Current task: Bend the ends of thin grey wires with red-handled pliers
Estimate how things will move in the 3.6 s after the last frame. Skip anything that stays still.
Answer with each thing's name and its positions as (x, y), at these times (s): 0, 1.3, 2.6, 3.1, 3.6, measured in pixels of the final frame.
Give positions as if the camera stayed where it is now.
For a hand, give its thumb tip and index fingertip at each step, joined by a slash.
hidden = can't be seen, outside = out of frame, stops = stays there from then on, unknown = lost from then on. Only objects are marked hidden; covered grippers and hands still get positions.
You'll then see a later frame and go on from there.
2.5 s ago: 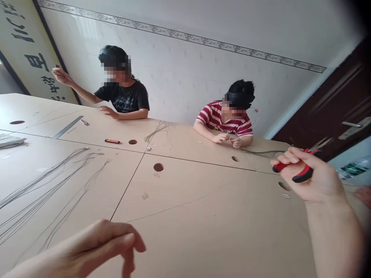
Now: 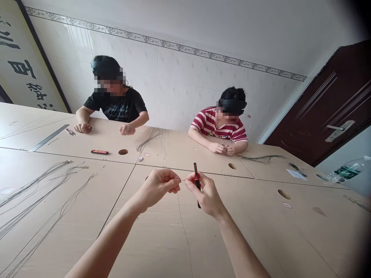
red-handled pliers: (197, 181) (192, 183) (227, 237) hidden hidden
thin grey wire: (183, 225) (176, 217) hidden hidden hidden
left hand: (183, 180)/(181, 187) (178, 181)/(179, 186) (211, 179)/(207, 185) (227, 169)/(224, 168) (219, 167)/(216, 165)
right hand: (186, 180)/(188, 186) (180, 182)/(184, 189) (218, 226)/(210, 220) unknown

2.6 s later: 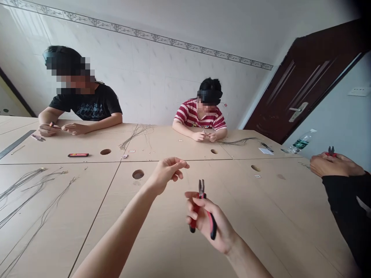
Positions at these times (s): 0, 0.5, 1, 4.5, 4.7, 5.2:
red-handled pliers: (202, 205) hidden hidden (204, 201) (149, 190) (106, 201)
left hand: (187, 162)/(184, 168) (206, 154)/(204, 154) (201, 154)/(198, 153) (71, 160)/(63, 166) (78, 168)/(68, 175) (103, 191)/(106, 193)

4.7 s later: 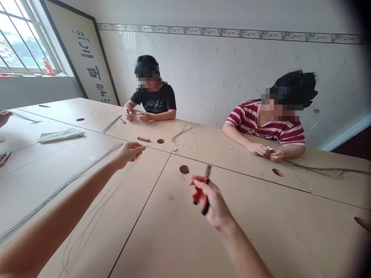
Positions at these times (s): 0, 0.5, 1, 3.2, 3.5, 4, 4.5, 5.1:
red-handled pliers: (204, 189) (162, 182) (168, 184) hidden (255, 186) (241, 161) (240, 163) (238, 164)
thin grey wire: hidden hidden hidden hidden (237, 204) (230, 190) stops
left hand: (148, 149)/(142, 152) (161, 173)/(162, 175) (146, 170)/(150, 166) (155, 173)/(160, 168) (217, 162)/(218, 162) (233, 152)/(238, 155) (233, 147)/(230, 154) (230, 151)/(229, 159)
right hand: (195, 180)/(195, 178) (160, 169)/(161, 175) (167, 171)/(164, 176) unknown

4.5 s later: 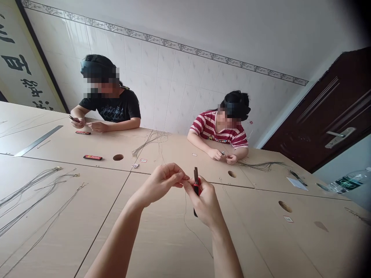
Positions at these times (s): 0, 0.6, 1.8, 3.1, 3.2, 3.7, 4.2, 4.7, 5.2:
red-handled pliers: (196, 188) (195, 188) (194, 185) (200, 188) (200, 188) (201, 190) stops
thin grey wire: (186, 224) (186, 226) (188, 225) (187, 219) (187, 221) (184, 224) (180, 229) (179, 231) (177, 233)

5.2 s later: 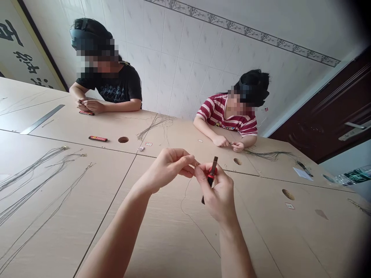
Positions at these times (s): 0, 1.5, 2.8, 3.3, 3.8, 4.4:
red-handled pliers: (211, 177) (211, 179) (220, 181) stops
thin grey wire: (187, 215) (191, 214) (198, 214) (200, 215) stops
left hand: (198, 157)/(198, 168) (195, 162)/(194, 168) (198, 164)/(197, 168) (200, 172)/(197, 178) (197, 165)/(197, 169) (196, 168)/(195, 175)
right hand: (197, 168)/(199, 175) (197, 168)/(197, 176) (204, 170)/(206, 181) (205, 169)/(206, 179) (201, 175)/(202, 186) (204, 169)/(203, 178)

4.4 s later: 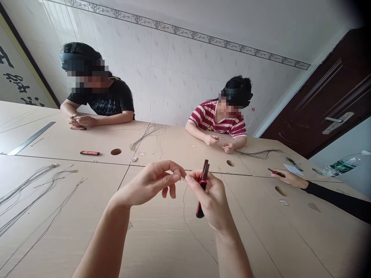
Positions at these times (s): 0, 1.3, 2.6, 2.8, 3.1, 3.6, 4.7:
red-handled pliers: (203, 185) (215, 181) (210, 182) (209, 182) (208, 183) (208, 183) (206, 186)
thin grey wire: (185, 223) (194, 222) (183, 221) (183, 221) (179, 220) (176, 222) (177, 223)
left hand: (181, 175)/(181, 181) (193, 175)/(203, 170) (194, 170)/(194, 176) (190, 169)/(190, 175) (187, 165)/(187, 173) (185, 167)/(184, 174) (184, 169)/(184, 176)
right hand: (189, 175)/(190, 183) (203, 168)/(198, 171) (199, 169)/(199, 180) (197, 169)/(193, 173) (196, 172)/(190, 168) (193, 172)/(192, 168) (192, 177)/(195, 186)

